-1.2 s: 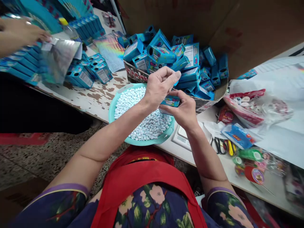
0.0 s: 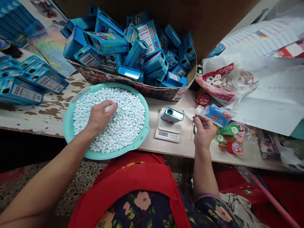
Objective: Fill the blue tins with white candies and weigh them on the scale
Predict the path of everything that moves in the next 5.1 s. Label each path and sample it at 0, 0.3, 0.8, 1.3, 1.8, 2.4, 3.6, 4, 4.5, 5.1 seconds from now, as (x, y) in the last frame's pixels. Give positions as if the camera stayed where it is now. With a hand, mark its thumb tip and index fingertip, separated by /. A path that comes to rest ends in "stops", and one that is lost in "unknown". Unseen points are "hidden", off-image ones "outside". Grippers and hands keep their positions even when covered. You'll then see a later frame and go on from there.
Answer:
blue candy tin: (172, 116) (172, 116) (170, 113) (139, 106) (142, 105) (177, 114) (173, 118) (170, 116) (163, 110) (147, 111)
left hand: (117, 104)/(116, 110) (107, 95)/(107, 101) (123, 102)/(123, 100) (120, 96)/(127, 95) (118, 97)/(128, 95) (122, 106)/(124, 100) (125, 113)/(125, 111) (139, 110)/(142, 108) (147, 109)/(148, 103) (141, 119)/(141, 101)
right hand: (196, 117)/(198, 115) (196, 115)/(197, 113) (168, 116)/(174, 112) (144, 106)/(139, 98) (143, 108)/(141, 99) (175, 118)/(180, 112) (192, 123)/(199, 116) (170, 119)/(174, 114) (160, 116)/(163, 107) (146, 118)/(150, 107)

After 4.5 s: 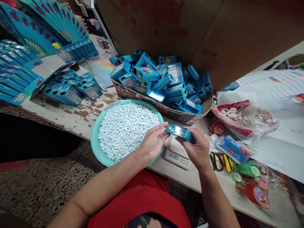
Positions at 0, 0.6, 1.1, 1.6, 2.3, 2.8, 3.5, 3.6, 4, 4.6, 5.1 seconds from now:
blue candy tin: (180, 132) (167, 130) (84, 104) (86, 100) stops
blue candy tin: (161, 84) (161, 84) (161, 84) (181, 87) (199, 144) (204, 141) (165, 136) (154, 130) (146, 123) stops
left hand: (166, 128)/(168, 123) (162, 137)/(165, 121) (87, 104)/(76, 101) (115, 120)/(114, 112) (142, 129)/(141, 126) (134, 118)/(134, 117) (134, 103)/(135, 110) (134, 95)/(135, 105) (134, 93)/(133, 100) (138, 92)/(136, 99) (143, 89)/(143, 97)
right hand: (177, 137)/(181, 129) (165, 136)/(170, 127) (168, 90)/(174, 74) (180, 89)/(191, 79) (198, 158)/(204, 143) (215, 144)/(210, 143) (158, 141)/(165, 130) (147, 137)/(154, 125) (135, 127)/(145, 117) (136, 126)/(145, 117) (138, 125)/(146, 116)

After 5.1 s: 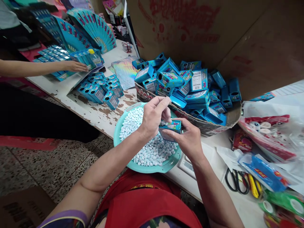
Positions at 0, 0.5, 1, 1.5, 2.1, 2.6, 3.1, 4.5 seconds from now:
blue candy tin: (170, 129) (182, 130) (184, 136) (168, 132) (168, 132) (168, 129) (169, 131) (214, 149)
left hand: (173, 96)/(170, 104) (164, 122)/(164, 119) (161, 118)/(159, 123) (159, 98)/(157, 108) (162, 94)/(160, 111) (167, 94)/(165, 106) (172, 98)/(168, 108) (163, 139)/(162, 127)
right hand: (161, 130)/(168, 121) (174, 134)/(182, 124) (177, 136)/(185, 127) (159, 133)/(167, 127) (159, 134)/(166, 126) (160, 133)/(166, 124) (161, 133)/(169, 125) (211, 150)/(218, 148)

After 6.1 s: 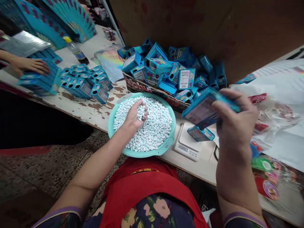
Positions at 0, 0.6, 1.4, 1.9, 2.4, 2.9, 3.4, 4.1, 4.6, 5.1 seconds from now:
blue candy tin: (209, 108) (159, 115) (158, 110) (163, 111) (218, 158) (231, 174) (234, 173) (232, 172) (234, 169) (235, 169)
left hand: (144, 99)/(143, 104) (155, 81)/(150, 89) (159, 78)/(155, 88) (160, 78)/(158, 91) (148, 120)/(149, 121) (156, 113)/(154, 113) (201, 124)/(200, 128) (205, 123)/(208, 127) (153, 121)/(152, 119) (159, 114)/(154, 114)
right hand: (209, 100)/(217, 91) (150, 116)/(156, 103) (150, 112)/(159, 95) (156, 114)/(164, 97) (215, 154)/(223, 149) (227, 168)/(235, 165) (229, 171)/(235, 169) (227, 169)/(233, 168) (229, 167)/(236, 165) (228, 166)/(237, 165)

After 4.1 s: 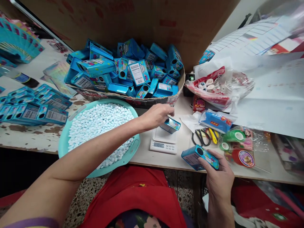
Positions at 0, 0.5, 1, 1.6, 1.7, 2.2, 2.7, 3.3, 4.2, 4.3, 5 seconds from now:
blue candy tin: (170, 125) (170, 125) (170, 125) (170, 125) (170, 125) (170, 125) (170, 125) (170, 120) (99, 130) (99, 130) (170, 125)
blue candy tin: (199, 158) (201, 155) (201, 155) (203, 155) (202, 155) (199, 153) (191, 156) (176, 161) stops
left hand: (166, 115)/(172, 117) (117, 128)/(115, 126) (114, 119)/(111, 121) (167, 118)/(168, 123) (167, 118)/(168, 122) (130, 116)/(128, 116) (120, 127)/(116, 130) (86, 116)/(85, 119) (39, 93)/(64, 112) (35, 92)/(65, 111) (100, 126)/(103, 123)
right hand: (199, 155)/(207, 150) (201, 152)/(209, 147) (200, 151)/(210, 147) (202, 153)/(210, 148) (202, 152)/(209, 148) (198, 152)/(206, 147) (190, 155)/(200, 151) (166, 123)/(174, 117) (91, 138)/(98, 124) (92, 138)/(98, 124) (167, 127)/(176, 121)

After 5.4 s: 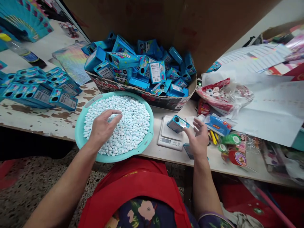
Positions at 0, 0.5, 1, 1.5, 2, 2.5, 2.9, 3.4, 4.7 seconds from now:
blue candy tin: (178, 124) (178, 124) (178, 124) (185, 125) (69, 92) (73, 94) stops
blue candy tin: (188, 150) (188, 150) (188, 150) (197, 156) (193, 146) (162, 122) (147, 118) (129, 121) (127, 112)
left hand: (121, 115)/(121, 114) (129, 116)/(128, 116) (135, 115)/(134, 114) (180, 123)/(183, 121) (76, 91)/(62, 88) (110, 109)/(109, 102) (130, 115)/(126, 114) (111, 92)/(111, 97) (114, 80)/(112, 87)
right hand: (185, 127)/(194, 120) (209, 141)/(215, 138) (209, 145)/(212, 142) (194, 154)/(202, 149) (190, 146)/(197, 144) (171, 127)/(180, 121) (149, 121)/(156, 113) (128, 124)/(133, 112) (122, 116)/(125, 105)

